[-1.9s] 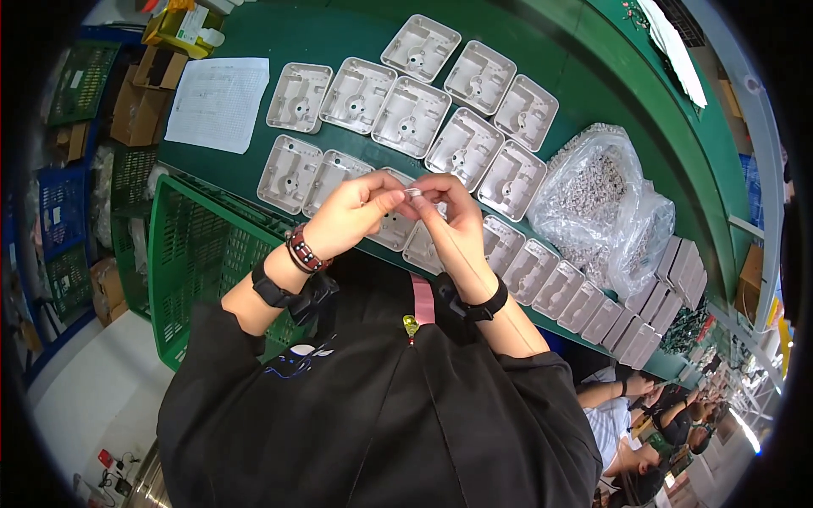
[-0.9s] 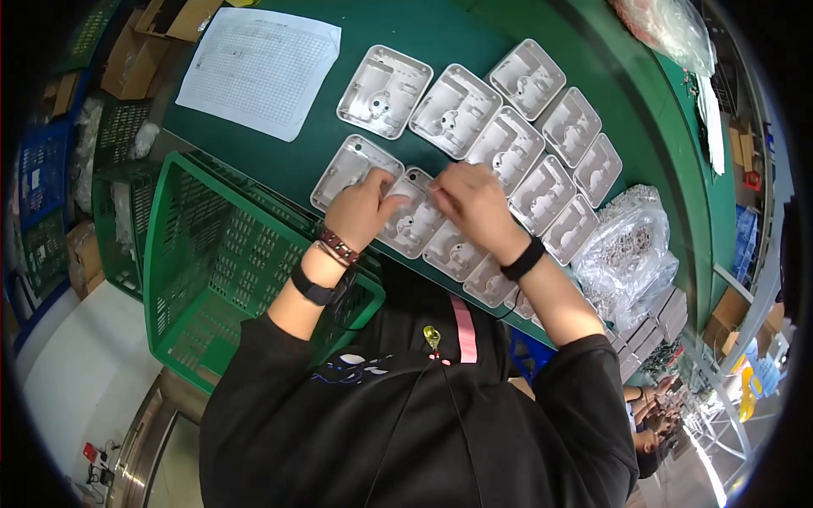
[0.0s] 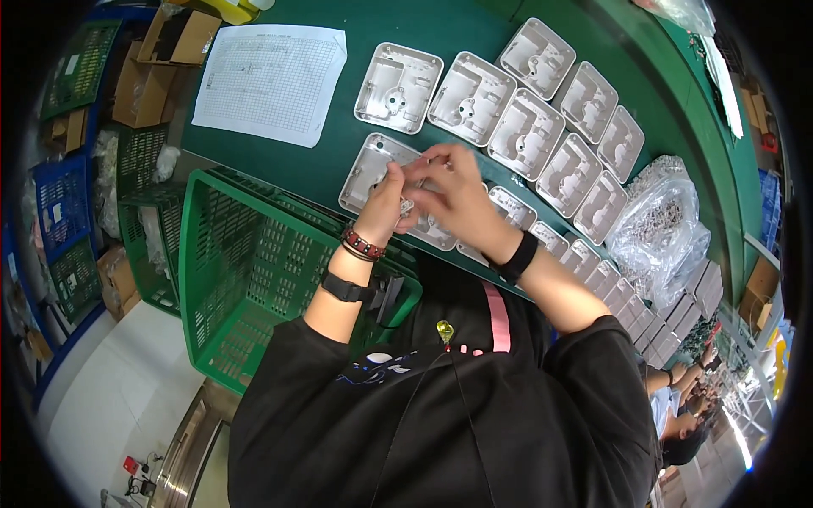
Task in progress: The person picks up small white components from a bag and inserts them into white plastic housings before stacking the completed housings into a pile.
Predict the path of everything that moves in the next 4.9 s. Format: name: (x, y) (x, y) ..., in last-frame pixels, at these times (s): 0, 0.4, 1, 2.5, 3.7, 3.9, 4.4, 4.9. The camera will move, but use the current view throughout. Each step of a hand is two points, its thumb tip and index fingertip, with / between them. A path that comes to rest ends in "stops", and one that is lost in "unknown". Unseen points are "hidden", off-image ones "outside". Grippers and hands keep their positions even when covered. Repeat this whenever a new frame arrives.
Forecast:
handful of small white components: (405, 206) (423, 201) (465, 189) (443, 202) hidden hidden hidden hidden
left hand: (393, 157)/(430, 173) (409, 150)/(444, 165) (452, 174)/(460, 199) (429, 155)/(463, 167) (573, 202)/(561, 187) (569, 204)/(558, 188) (579, 196)/(562, 184) (587, 186)/(580, 217)
right hand: (422, 198)/(422, 177) (428, 220)/(432, 202) (471, 189)/(474, 189) (448, 219)/(456, 198) (608, 187)/(608, 185) (596, 184)/(596, 180) (621, 193)/(616, 187) (562, 235)/(572, 228)

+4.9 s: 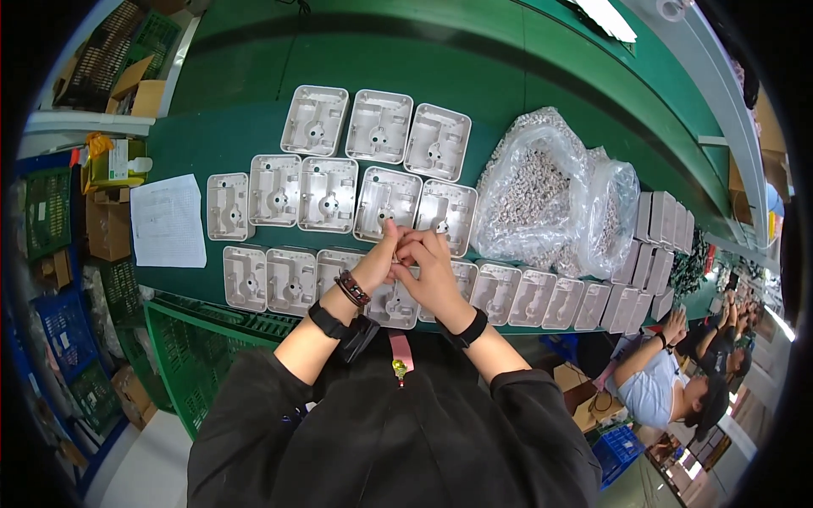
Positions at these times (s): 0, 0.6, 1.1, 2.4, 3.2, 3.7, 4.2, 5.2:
handful of small white components: hidden (402, 239) hidden (342, 230) hidden hidden (291, 230) (283, 200)
left hand: (388, 212)/(422, 237) (393, 236)/(399, 245) (369, 207)/(355, 198) (326, 216)/(352, 219) (320, 192)/(310, 197) (318, 199)/(307, 197) (273, 195)/(300, 199) (275, 194)/(293, 213)
right hand: (399, 266)/(404, 256) (401, 242)/(404, 230) (397, 179)/(395, 176) (344, 237)/(344, 225) (337, 171)/(337, 166) (337, 168)/(332, 167) (301, 208)/(290, 196) (281, 196)/(284, 196)

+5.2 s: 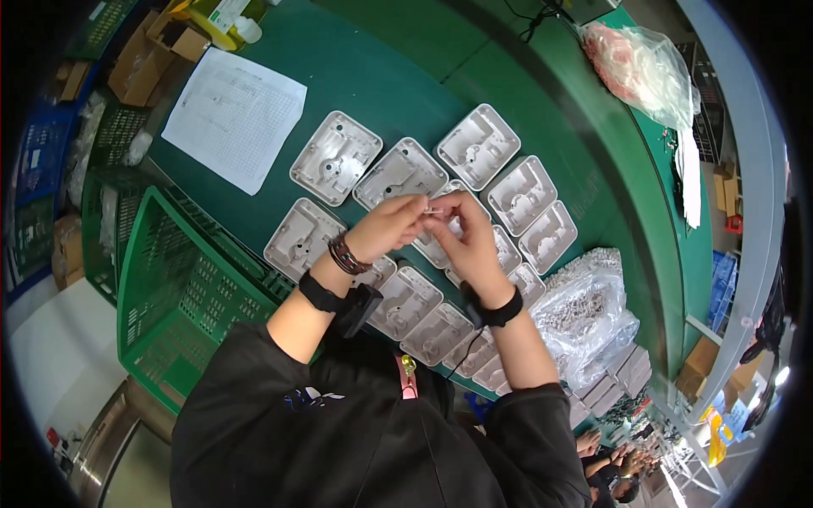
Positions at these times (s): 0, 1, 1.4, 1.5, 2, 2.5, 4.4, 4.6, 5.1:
handful of small white components: (428, 212) (389, 194) (375, 187) (380, 186) (366, 177) (351, 167) (579, 310) (579, 312) (580, 287)
left hand: (421, 198)/(422, 227) (352, 145)/(366, 151) (339, 142)/(377, 152) (352, 146)/(382, 156) (380, 189)/(391, 195) (345, 168)/(349, 168) (579, 301)/(573, 310) (585, 296)/(576, 305) (577, 275)/(572, 282)
right hand: (435, 211)/(436, 212) (406, 168)/(403, 153) (379, 196)/(379, 174) (384, 197)/(388, 177) (375, 205)/(382, 185) (354, 177)/(351, 162) (574, 316)/(580, 315) (577, 321)/(586, 319) (583, 291)/(590, 289)

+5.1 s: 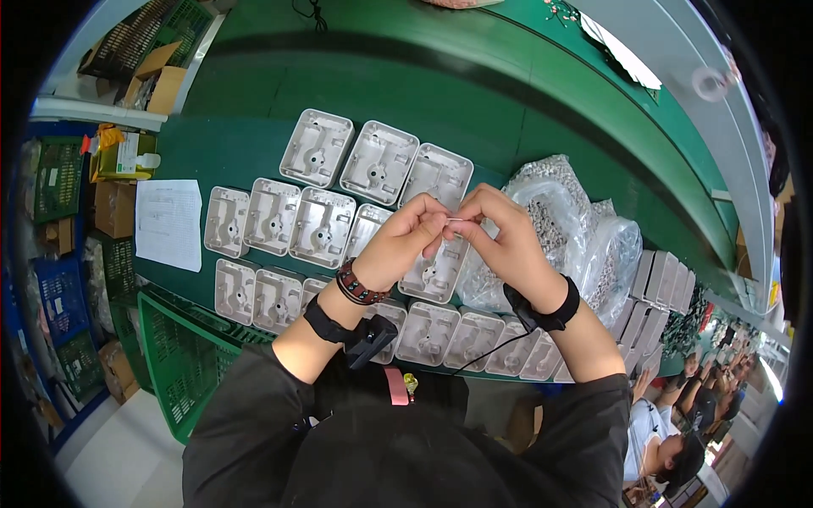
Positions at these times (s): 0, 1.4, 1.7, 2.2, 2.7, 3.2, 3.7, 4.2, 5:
small white component: hidden hidden hidden (586, 279) (524, 287) (407, 298) (373, 271) hidden hidden
left hand: (438, 210)/(447, 220) (384, 233)/(386, 219) (411, 290)/(414, 282) (447, 319)/(449, 314) (470, 330)/(473, 320) (411, 274)/(418, 289) (372, 256)/(374, 266) (359, 174)/(340, 167) (349, 176)/(342, 158)
right hand: (459, 223)/(464, 216) (611, 278)/(610, 269) (579, 283)/(581, 277) (588, 280)/(588, 276) (591, 286)/(589, 280) (402, 302)/(416, 291) (371, 273)/(382, 262) (405, 137)/(403, 131) (389, 143)/(381, 138)

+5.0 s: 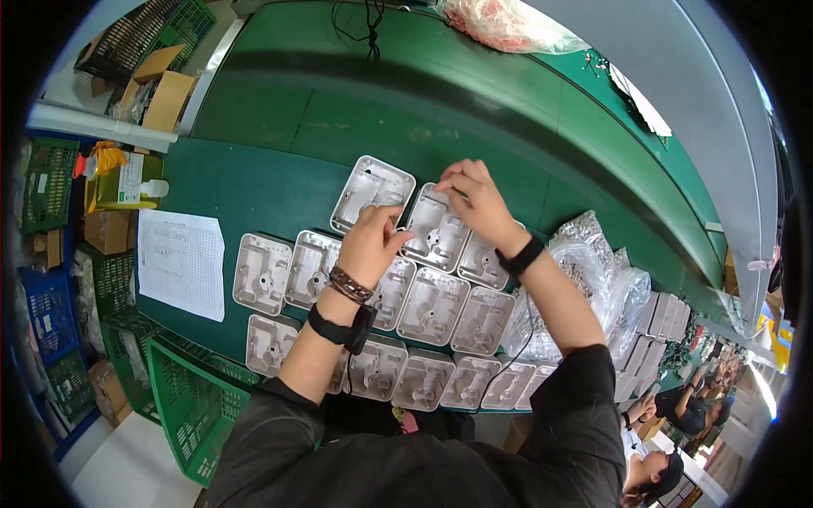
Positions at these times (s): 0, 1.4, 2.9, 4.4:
white plastic housing: (470, 382) (470, 382) (470, 382) (453, 367)
left hand: (406, 235)/(398, 215) (369, 223)/(350, 180) (435, 374)/(436, 357) (430, 350)/(418, 345)
right hand: (448, 202)/(440, 195) (377, 171)/(379, 169) (558, 404)/(565, 400) (529, 373)/(542, 366)

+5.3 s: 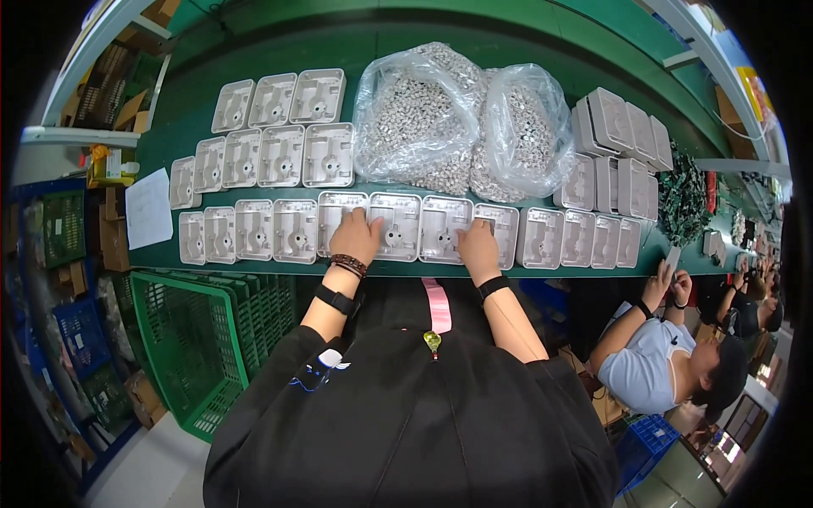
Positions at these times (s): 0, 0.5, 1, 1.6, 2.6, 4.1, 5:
white plastic housing: (192, 237) (192, 237) (192, 237) (192, 237) (192, 248) (339, 226) (449, 163)
white plastic housing: (220, 235) (220, 235) (220, 235) (220, 235) (220, 235) (396, 233) (587, 182)
white plastic housing: (254, 230) (254, 230) (254, 230) (254, 230) (254, 230) (440, 223) (607, 175)
white plastic housing: (295, 231) (295, 231) (295, 231) (295, 231) (286, 234) (490, 226) (653, 185)
white plastic housing: (342, 222) (334, 221) (489, 235) (539, 240) (553, 240) stops
white plastic housing: (394, 226) (383, 228) (536, 247) (578, 244) (589, 238) (589, 238) hidden
white plastic housing: (445, 230) (433, 229) (560, 255) (594, 248) (614, 240) stops
white plastic housing: (495, 235) (495, 235) (607, 263) (631, 248) (636, 241) stops
left hand: (374, 218)/(357, 210) (358, 214)/(346, 214) (511, 234)/(501, 231) (564, 243)/(554, 232) (180, 237)/(175, 246) (369, 218)/(353, 213) (485, 147)/(465, 150)
right hand: (460, 233)/(475, 226) (466, 241)/(473, 228) (584, 264)/(592, 253) (608, 252)/(616, 246) (306, 249)/(323, 229) (455, 221)/(469, 219) (613, 180)/(618, 174)

